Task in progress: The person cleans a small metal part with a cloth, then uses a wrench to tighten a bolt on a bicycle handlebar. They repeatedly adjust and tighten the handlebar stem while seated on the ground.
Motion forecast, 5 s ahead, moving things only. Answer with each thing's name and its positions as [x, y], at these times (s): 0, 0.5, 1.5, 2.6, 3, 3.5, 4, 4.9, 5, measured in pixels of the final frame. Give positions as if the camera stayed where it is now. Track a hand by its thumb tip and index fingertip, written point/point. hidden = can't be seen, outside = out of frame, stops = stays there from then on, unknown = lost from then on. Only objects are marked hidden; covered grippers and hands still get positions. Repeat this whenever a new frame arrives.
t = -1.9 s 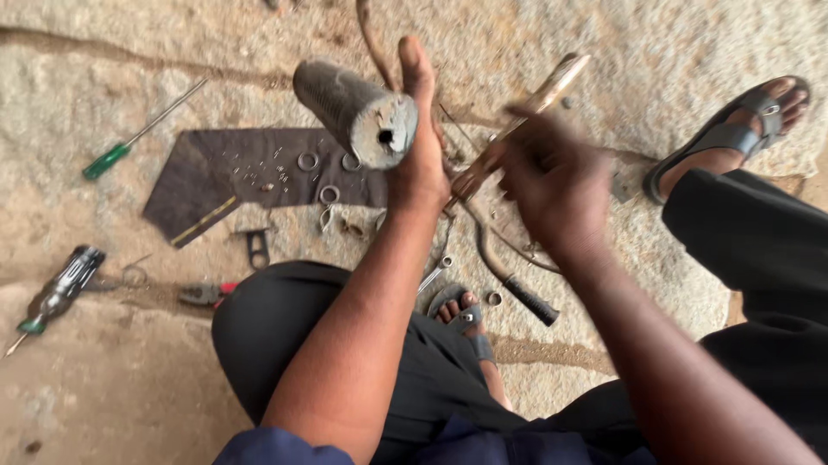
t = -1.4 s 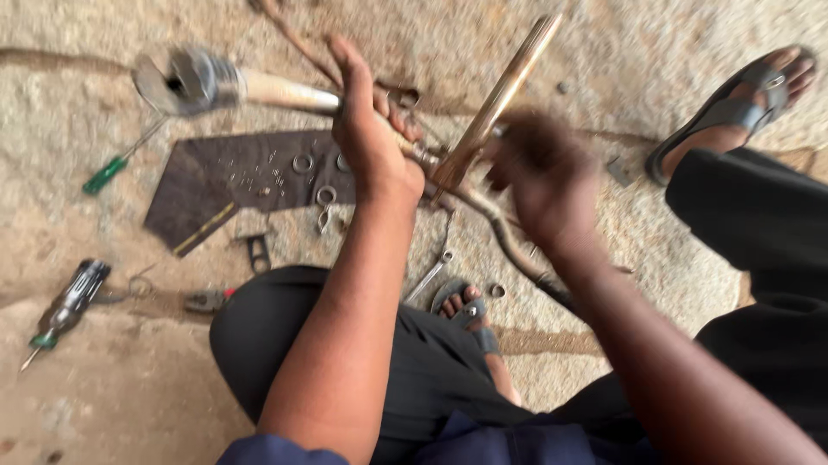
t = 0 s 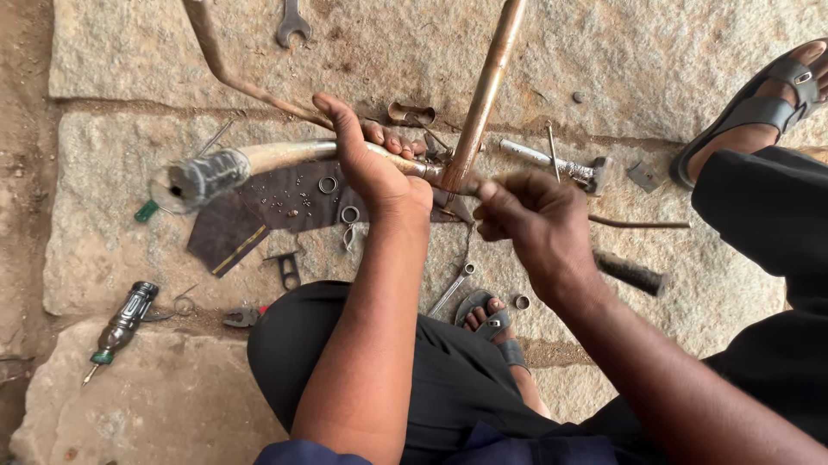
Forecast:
metal bicycle handlebar with stem and brake levers: [453, 177] [453, 195] [520, 200] [519, 187] [529, 189] [525, 183] [522, 180] [526, 189] [528, 183]
small dark scrap of abrasive cloth: [474, 185] [490, 222] hidden hidden hidden hidden hidden hidden hidden
left hand: [314, 109]/[362, 148] [424, 111]/[417, 131] [575, 178]/[535, 153] [535, 175]/[510, 158] [572, 183]/[521, 172] [572, 176]/[518, 169] stops
right hand: [476, 197]/[473, 198] [495, 220]/[489, 212] [554, 220]/[545, 218] [521, 235]/[515, 238] [516, 227]/[507, 219] [518, 208]/[509, 201] [515, 203]/[505, 198] [521, 208]/[518, 197] [511, 206]/[514, 204]

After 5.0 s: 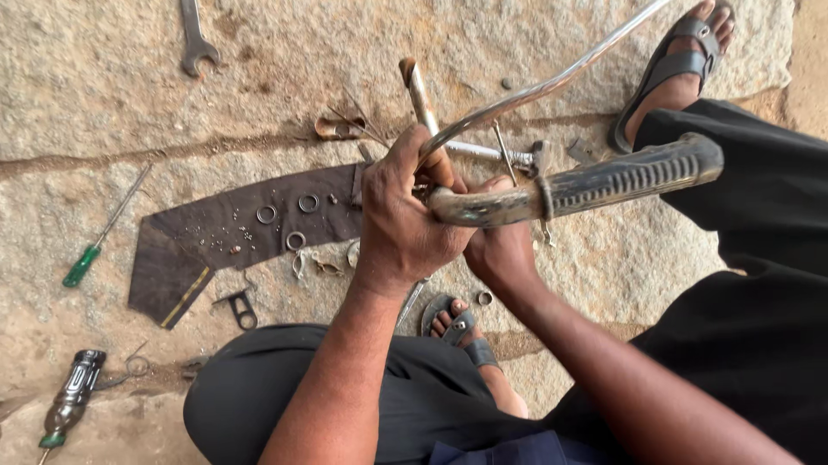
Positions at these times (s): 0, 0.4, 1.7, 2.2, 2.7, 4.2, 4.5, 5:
metal bicycle handlebar with stem and brake levers: [453, 200] [455, 202] [447, 209] [456, 201] [497, 150] [429, 204] [436, 200] [435, 212]
small dark scrap of abrasive cloth: hidden hidden [482, 193] hidden hidden [471, 220] [457, 205] [460, 232]
left hand: [502, 186]/[440, 186] [503, 179]/[439, 181] [409, 167]/[378, 149] [434, 234]/[389, 194] [466, 199]/[438, 143] [385, 149]/[368, 128] [403, 152]/[368, 129] [400, 154]/[368, 132]
right hand: [460, 208]/[465, 204] [461, 211]/[455, 183] [492, 178]/[475, 191] [474, 148]/[462, 146] [480, 120]/[489, 129] [468, 225]/[467, 214] [458, 213]/[456, 210] [456, 210]/[460, 209]

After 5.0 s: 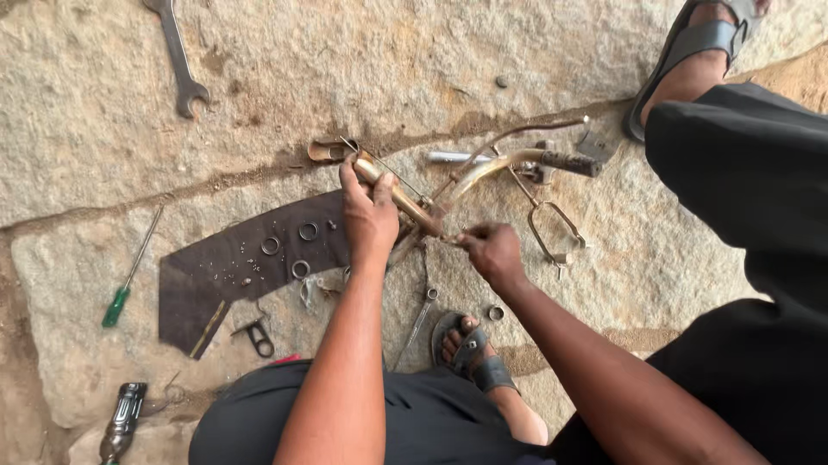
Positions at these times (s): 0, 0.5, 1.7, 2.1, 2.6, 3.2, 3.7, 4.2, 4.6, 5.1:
small dark scrap of abrasive cloth: [462, 238] [463, 220] [454, 192] [475, 161] [492, 174] [470, 198] [472, 197] [476, 211] [507, 195] [484, 216]
left hand: [386, 167]/[353, 146] [392, 163]/[354, 143] [400, 164]/[368, 151] [397, 167]/[374, 153] [399, 169]/[365, 151] [399, 164]/[368, 149] [402, 164]/[371, 150] stops
right hand: [454, 215]/[461, 212] [456, 223]/[464, 223] [466, 181]/[459, 169] [460, 178]/[457, 167] [475, 172]/[472, 169] [475, 204]/[466, 196] [465, 198]/[467, 196] [485, 199]/[491, 189] [483, 202]/[485, 196] [483, 204]/[485, 197]

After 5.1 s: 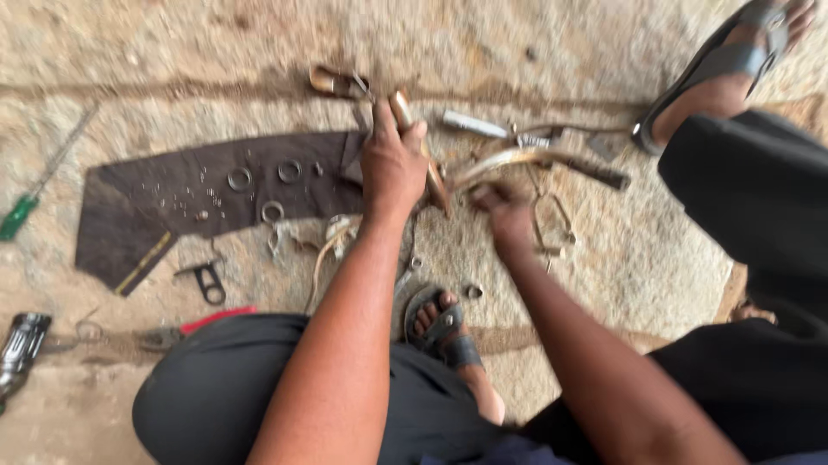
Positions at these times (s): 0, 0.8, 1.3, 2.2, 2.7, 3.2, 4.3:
small dark scrap of abrasive cloth: [484, 194] [468, 194] [477, 187] [464, 205] [490, 193] [504, 146] [467, 169]
left hand: [424, 124]/[386, 91] [421, 118]/[397, 105] [420, 118]/[385, 90] [414, 123]/[386, 104] [421, 125]/[390, 97] [423, 121]/[395, 103] [426, 117]/[395, 93]
right hand: [486, 181]/[489, 175] [482, 196]/[482, 185] [492, 204]/[488, 187] [486, 199]/[479, 185] [483, 185]/[482, 179] [482, 163]/[490, 153] [480, 154]/[474, 154]

